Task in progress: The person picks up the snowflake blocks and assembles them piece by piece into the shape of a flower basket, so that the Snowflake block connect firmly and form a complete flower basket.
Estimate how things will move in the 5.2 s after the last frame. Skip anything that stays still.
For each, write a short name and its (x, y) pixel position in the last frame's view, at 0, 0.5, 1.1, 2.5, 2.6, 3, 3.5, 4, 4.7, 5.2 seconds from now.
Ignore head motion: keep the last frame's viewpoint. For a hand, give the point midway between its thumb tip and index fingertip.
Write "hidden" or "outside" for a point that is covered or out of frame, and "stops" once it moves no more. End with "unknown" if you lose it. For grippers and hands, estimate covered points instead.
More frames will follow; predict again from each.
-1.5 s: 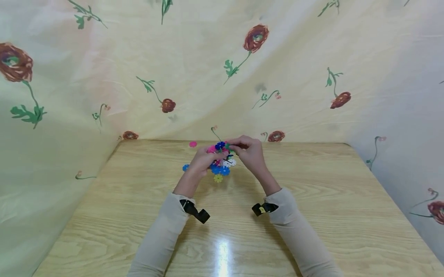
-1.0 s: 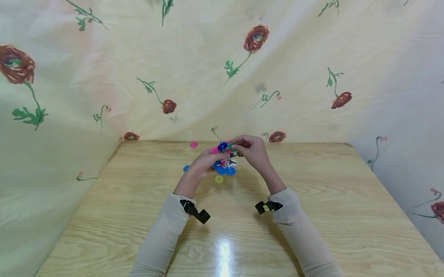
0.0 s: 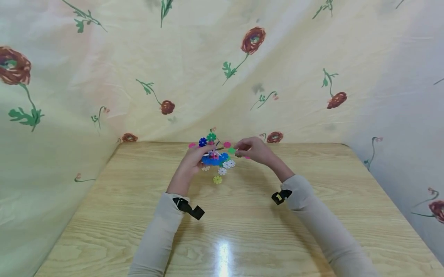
multicolored snowflake block basket: (212, 153) (210, 153) (212, 155) (218, 156) (217, 156) (218, 156) (218, 158) (224, 159) (223, 157) (212, 151)
green snowflake block: (212, 137) (205, 137) (207, 140) (218, 142) (217, 142) (217, 142) (219, 144) (220, 144) (214, 145) (200, 140)
white snowflake block: (231, 164) (231, 164) (232, 165) (231, 143) (229, 143) (227, 143) (225, 144) (226, 144) (223, 142) (208, 136)
left hand: (222, 146) (219, 144) (220, 146) (227, 148) (228, 148) (228, 149) (230, 149) (233, 151) (231, 152) (218, 143)
right hand: (242, 152) (240, 162) (241, 165) (239, 140) (237, 140) (234, 142) (233, 144) (233, 142) (233, 139) (238, 156)

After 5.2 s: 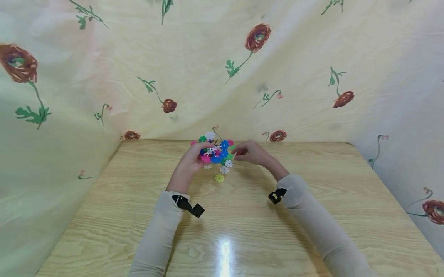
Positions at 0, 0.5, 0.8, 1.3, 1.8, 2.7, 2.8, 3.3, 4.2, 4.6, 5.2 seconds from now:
multicolored snowflake block basket: (214, 151) (214, 154) (215, 155) (220, 156) (221, 158) (225, 157) (225, 157) (225, 157) (223, 153) (224, 152) (226, 144)
green snowflake block: (203, 140) (203, 143) (204, 143) (209, 145) (212, 147) (216, 146) (216, 146) (215, 145) (218, 143) (218, 141) hidden
white snowflake block: (210, 136) (211, 139) (213, 140) (218, 143) (221, 144) (225, 143) (225, 143) (224, 143) (224, 139) (227, 140) hidden
white snowflake block: (228, 163) (228, 163) (230, 166) (234, 163) (232, 145) (231, 145) (231, 145) (229, 144) (232, 142) (234, 142) hidden
left hand: (221, 143) (223, 147) (224, 147) (229, 149) (232, 151) (234, 149) (235, 149) (234, 149) (231, 141) (228, 142) (224, 129)
right hand: (240, 156) (236, 165) (238, 167) (242, 162) (240, 143) (240, 144) (241, 144) (239, 145) (231, 161) (231, 158) (237, 148)

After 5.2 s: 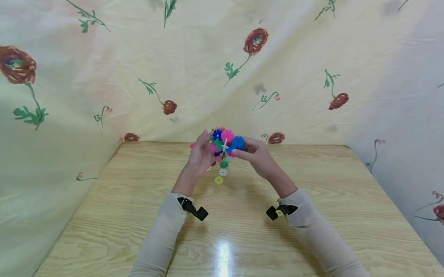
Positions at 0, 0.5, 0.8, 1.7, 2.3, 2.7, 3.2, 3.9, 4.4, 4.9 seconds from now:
multicolored snowflake block basket: (226, 144) (229, 149) (228, 151) (224, 153) (225, 155) (224, 154) (225, 153) (226, 154) stops
pink snowflake block: hidden hidden hidden (250, 156) (250, 155) (249, 157) (248, 157) (243, 140) (237, 142) (233, 145)
left hand: (224, 130) (231, 140) (229, 141) (229, 142) (231, 145) (230, 144) (231, 143) (232, 144) (234, 145) (235, 147)
right hand: (237, 148) (243, 144) (243, 147) (258, 150) (256, 155) (256, 158) (255, 157) (251, 138) (246, 140) (243, 143)

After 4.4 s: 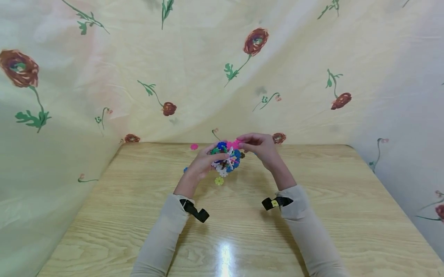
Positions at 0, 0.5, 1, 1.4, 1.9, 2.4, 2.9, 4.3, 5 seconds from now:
multicolored snowflake block basket: (225, 157) (226, 159) (227, 159) (225, 158) (220, 151) (218, 150) (220, 153) (221, 156) (223, 156)
pink snowflake block: (237, 145) (233, 147) (233, 147) (232, 147) (233, 144) (233, 143) (235, 149) (236, 154) (238, 155)
blue snowflake block: (258, 152) (258, 152) (258, 152) (258, 152) (258, 152) (258, 152) (258, 152) (252, 156) (240, 143)
left hand: (234, 147) (235, 149) (236, 148) (235, 147) (229, 141) (226, 139) (230, 144) (231, 148) (234, 149)
right hand: (246, 142) (243, 146) (243, 147) (242, 146) (242, 142) (244, 136) (263, 142) (259, 155) (248, 142)

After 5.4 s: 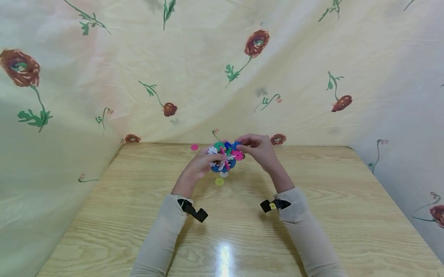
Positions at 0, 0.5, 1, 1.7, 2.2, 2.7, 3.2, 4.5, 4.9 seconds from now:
multicolored snowflake block basket: (223, 157) (224, 156) (224, 157) (224, 155) (222, 148) (220, 147) stops
pink snowflake block: (239, 155) (239, 155) (239, 155) (240, 155) (238, 152) (235, 151) (233, 155) stops
left hand: (233, 149) (234, 148) (235, 148) (232, 146) (233, 145) (228, 143) stops
right hand: (244, 144) (241, 143) (241, 145) (242, 143) (246, 138) (250, 135) (251, 146) (251, 163) (254, 162)

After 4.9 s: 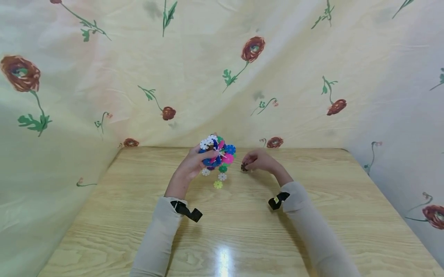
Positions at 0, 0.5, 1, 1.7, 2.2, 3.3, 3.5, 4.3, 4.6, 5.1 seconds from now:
multicolored snowflake block basket: (216, 152) (219, 154) (219, 155) (220, 155) (222, 157) (224, 157) (224, 157) (222, 154) (221, 152) (217, 151)
pink snowflake block: (228, 158) (230, 164) (231, 165) (231, 166) (234, 167) (236, 167) (236, 166) (234, 163) (232, 161) (224, 162)
blue snowflake block: (230, 149) (233, 154) (234, 156) (235, 156) (237, 158) (239, 158) (238, 157) (236, 155) (236, 153) (231, 156)
brown snowflake block: (244, 167) (236, 144) (232, 145) (232, 147) (232, 148) (234, 147) (233, 147) (234, 144) (235, 142) (232, 146)
left hand: (223, 146) (227, 151) (228, 151) (230, 152) (232, 154) (235, 153) (234, 152) (230, 148) stops
right hand: (252, 165) (246, 144) (241, 143) (242, 145) (241, 148) (242, 147) (241, 146) (241, 143) (242, 141) (239, 145)

